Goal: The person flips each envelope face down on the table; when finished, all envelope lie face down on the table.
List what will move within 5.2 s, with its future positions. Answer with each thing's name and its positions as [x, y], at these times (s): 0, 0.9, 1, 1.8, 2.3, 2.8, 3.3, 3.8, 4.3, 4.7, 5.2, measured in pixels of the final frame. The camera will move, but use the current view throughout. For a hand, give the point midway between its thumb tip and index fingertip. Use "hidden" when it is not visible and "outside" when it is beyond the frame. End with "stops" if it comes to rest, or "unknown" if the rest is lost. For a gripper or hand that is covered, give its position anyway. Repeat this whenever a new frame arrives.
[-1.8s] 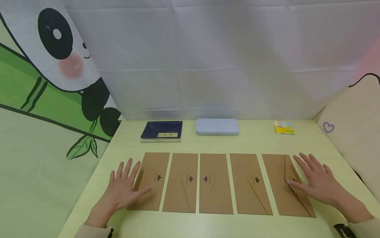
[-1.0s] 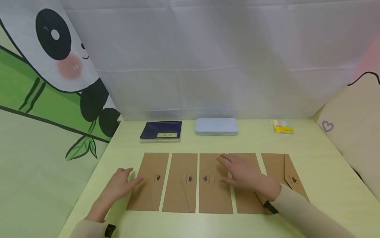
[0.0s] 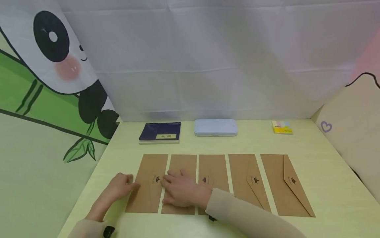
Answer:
left hand: [130, 184] [132, 180] [133, 180] [134, 180] [135, 179] [133, 179] [130, 177] [128, 174] [131, 169] [135, 169] [140, 170]
right hand: [157, 190] [155, 192] [155, 192] [155, 192] [155, 192] [154, 192] [154, 192] [149, 191] [143, 188] [142, 186] [139, 178]

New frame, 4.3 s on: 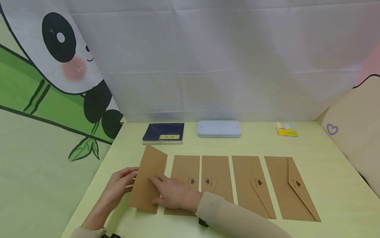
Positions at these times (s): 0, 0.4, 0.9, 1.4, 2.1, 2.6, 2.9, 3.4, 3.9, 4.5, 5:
left hand: [134, 169] [139, 169] [144, 170] [147, 175] [146, 178] [144, 180] [142, 181] [139, 183] [138, 184] [138, 183] [147, 180]
right hand: [146, 188] [145, 186] [142, 178] [146, 175] [150, 179] [154, 185] [154, 188] [157, 195] [157, 196] [157, 196] [161, 186]

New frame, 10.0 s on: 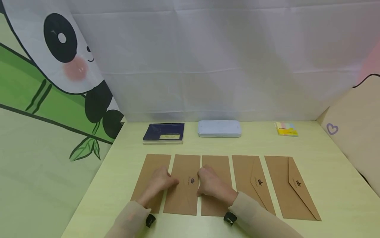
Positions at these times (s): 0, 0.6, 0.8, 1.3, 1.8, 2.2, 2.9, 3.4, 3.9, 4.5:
left hand: [170, 182] [169, 181] [170, 182] [168, 179] [166, 179] [167, 176] [171, 170] [177, 169] [179, 174] [182, 173]
right hand: [194, 189] [194, 189] [194, 189] [194, 189] [194, 189] [190, 187] [178, 178] [177, 171] [179, 169] [185, 167]

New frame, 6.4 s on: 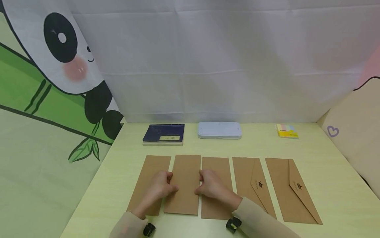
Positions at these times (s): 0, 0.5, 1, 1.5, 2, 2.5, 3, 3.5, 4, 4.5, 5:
left hand: [169, 185] [172, 184] [176, 183] [191, 186] [199, 192] [199, 192] [200, 191] [200, 192] [201, 192] [208, 191] [213, 187]
right hand: [193, 187] [193, 188] [197, 186] [210, 187] [217, 182] [222, 180] [223, 179] [223, 179] [224, 179] [226, 173] [225, 171]

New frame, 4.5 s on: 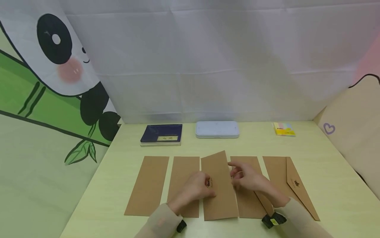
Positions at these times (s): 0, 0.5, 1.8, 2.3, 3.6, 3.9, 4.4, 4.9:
left hand: [206, 191] [211, 186] [214, 169] [211, 167] [199, 175] [198, 186] stops
right hand: [224, 172] [223, 170] [214, 176] [214, 175] [219, 178] stops

